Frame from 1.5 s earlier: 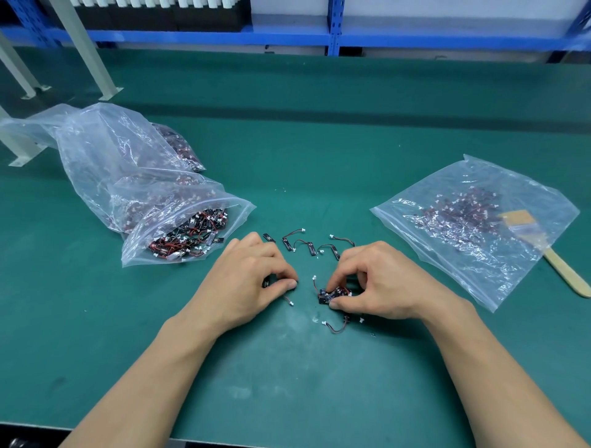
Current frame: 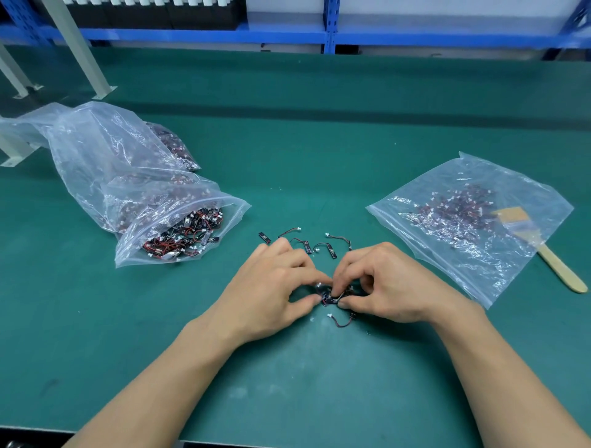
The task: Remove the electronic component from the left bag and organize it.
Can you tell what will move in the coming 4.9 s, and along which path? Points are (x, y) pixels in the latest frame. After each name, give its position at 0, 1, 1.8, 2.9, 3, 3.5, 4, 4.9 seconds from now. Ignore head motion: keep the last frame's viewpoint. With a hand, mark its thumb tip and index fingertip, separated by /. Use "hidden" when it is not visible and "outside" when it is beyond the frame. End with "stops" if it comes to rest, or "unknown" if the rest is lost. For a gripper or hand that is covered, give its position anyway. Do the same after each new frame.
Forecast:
small bunch of wired components: (331, 295) (337, 292) (341, 292) (345, 292) (345, 291) (347, 294) (345, 291) (351, 275)
black component with red wire: hidden (307, 300) (308, 282) stops
left hand: (322, 296)/(331, 283) (319, 307)/(322, 300) (282, 253)/(293, 252) (288, 251)/(295, 249) (314, 268)/(315, 269) (347, 281)/(343, 285) (334, 276)/(329, 291) (331, 271)/(324, 282)
right hand: (337, 305)/(332, 301) (345, 298)/(341, 297) (348, 298)/(345, 298) (357, 299)/(353, 299) (357, 299)/(353, 299) (358, 298)/(356, 300) (361, 295)/(359, 295) (358, 270)/(365, 267)

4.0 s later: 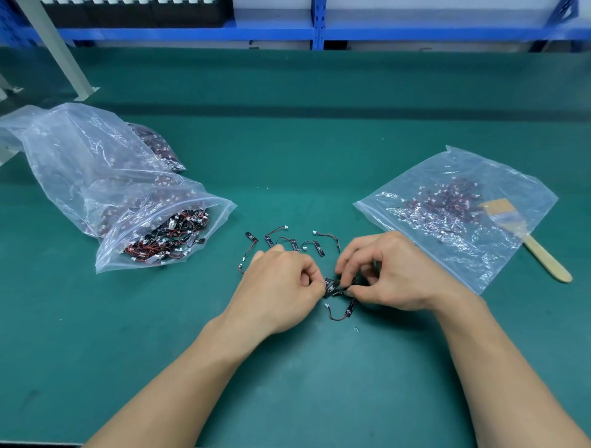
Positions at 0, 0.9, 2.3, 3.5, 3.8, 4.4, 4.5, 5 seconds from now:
small bunch of wired components: (333, 288) (338, 272) (334, 269) (328, 277) stops
black component with red wire: hidden hidden (323, 258) (316, 270) (274, 239) (193, 210) (193, 209) hidden
left hand: (320, 274)/(316, 289) (317, 269)/(311, 281) (340, 262)/(336, 259) (325, 275)/(332, 265) (271, 242)/(275, 242) (189, 210)/(175, 215) (193, 211)/(180, 216) (212, 228)/(201, 213)
right hand: (348, 292)/(345, 292) (345, 267)/(350, 264) (338, 265)/(340, 254) (329, 273)/(332, 268) (326, 258)/(331, 253) (353, 226)/(356, 235) (362, 222)/(363, 231) (373, 211)/(373, 224)

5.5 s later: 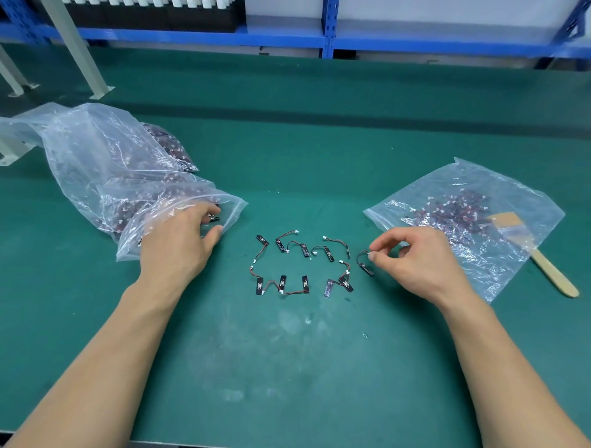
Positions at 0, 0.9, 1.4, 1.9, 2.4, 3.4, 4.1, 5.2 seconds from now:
black component with curved red wire: (365, 264) (367, 250) (373, 248) (332, 246) (287, 238) hidden hidden hidden
left hand: (219, 224)/(217, 209) (230, 226)/(233, 224) (233, 226)/(236, 224) (289, 248)/(290, 234) (272, 245)/(275, 241) (231, 229)/(232, 219) (219, 232)/(230, 226) (232, 233)/(238, 228)
right hand: (371, 255)/(372, 255) (369, 260)/(370, 259) (376, 259)/(374, 259) (327, 251)/(332, 251) (304, 257)/(304, 249) (392, 231)/(403, 225) (391, 236)/(396, 234) (393, 237)/(390, 237)

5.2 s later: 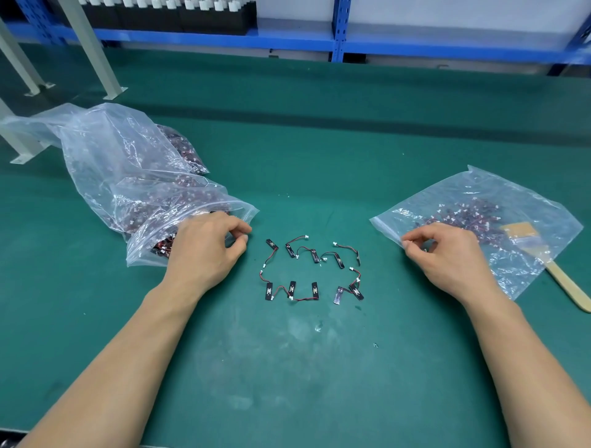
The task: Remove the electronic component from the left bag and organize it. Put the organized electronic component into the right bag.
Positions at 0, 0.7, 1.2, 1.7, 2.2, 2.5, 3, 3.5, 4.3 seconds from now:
clear zip bag with few components: (478, 231) (483, 230) (471, 235) (472, 235) (471, 236) (470, 236) (469, 236) (470, 235) (461, 236)
small bunch of wired components: (348, 291) (348, 291) (348, 291) (348, 291) (351, 283) (346, 266) (349, 263) (342, 241) (397, 244)
left hand: (241, 237)/(247, 232) (249, 238)/(255, 234) (252, 239)/(265, 230) (282, 261)/(296, 236) (374, 309)/(369, 246) (366, 293)/(358, 231) (364, 265)/(351, 256) (357, 233)/(340, 242) (384, 223)/(380, 240)
right hand: (404, 245)/(401, 245) (427, 225)/(432, 232) (417, 246)/(414, 229) (408, 238)/(410, 237) (403, 239)/(404, 238) (401, 240)/(403, 239) (399, 239)/(402, 238) (401, 237)/(402, 237) (406, 222)/(402, 223)

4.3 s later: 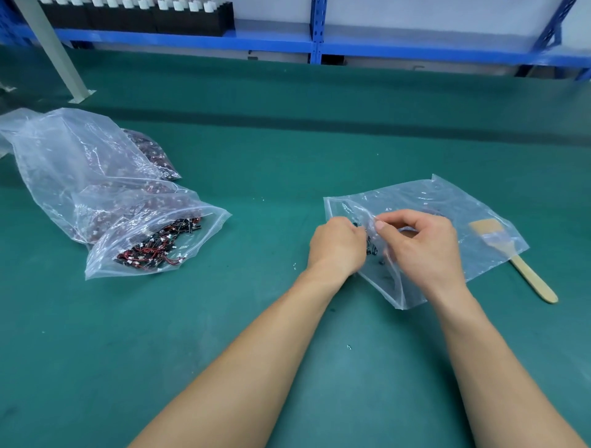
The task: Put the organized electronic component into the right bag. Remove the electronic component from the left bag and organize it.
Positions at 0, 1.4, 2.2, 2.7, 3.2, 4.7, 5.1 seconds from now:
small bunch of wired components: (368, 245) (372, 257) (375, 229) hidden hidden hidden hidden
left hand: (357, 224)/(354, 242) (370, 239)/(357, 233) (394, 275)/(387, 260) (364, 275)/(358, 272) (301, 244)/(274, 260) (198, 223)/(195, 221) (195, 223)/(196, 222)
right hand: (377, 223)/(373, 224) (377, 217)/(376, 214) (380, 220)/(381, 215) (359, 237)/(368, 232) (358, 241)/(361, 233) (350, 241)/(350, 241) (347, 245)/(351, 240)

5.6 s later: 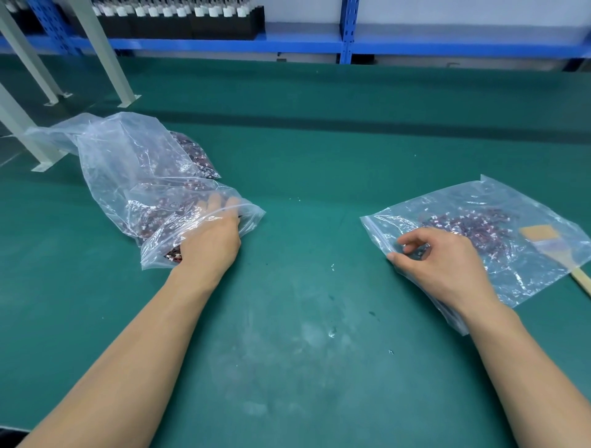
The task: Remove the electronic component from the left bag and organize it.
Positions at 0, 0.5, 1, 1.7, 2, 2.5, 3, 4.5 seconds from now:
large tangle of wired components: hidden hidden hidden hidden hidden (232, 216) (242, 226) (281, 238)
left hand: (227, 222)/(244, 217) (228, 226)/(234, 222) (228, 213)/(247, 216) (256, 225)/(252, 228) (232, 205)/(232, 213) (240, 206)/(242, 222) (259, 210)/(258, 226) (277, 188)/(288, 202)
right hand: (390, 255)/(397, 247) (390, 255)/(398, 247) (391, 254)/(398, 248) (390, 254)/(396, 247) (391, 255)/(397, 247) (391, 254)/(396, 247) (387, 258)/(396, 247) (308, 263)/(315, 242)

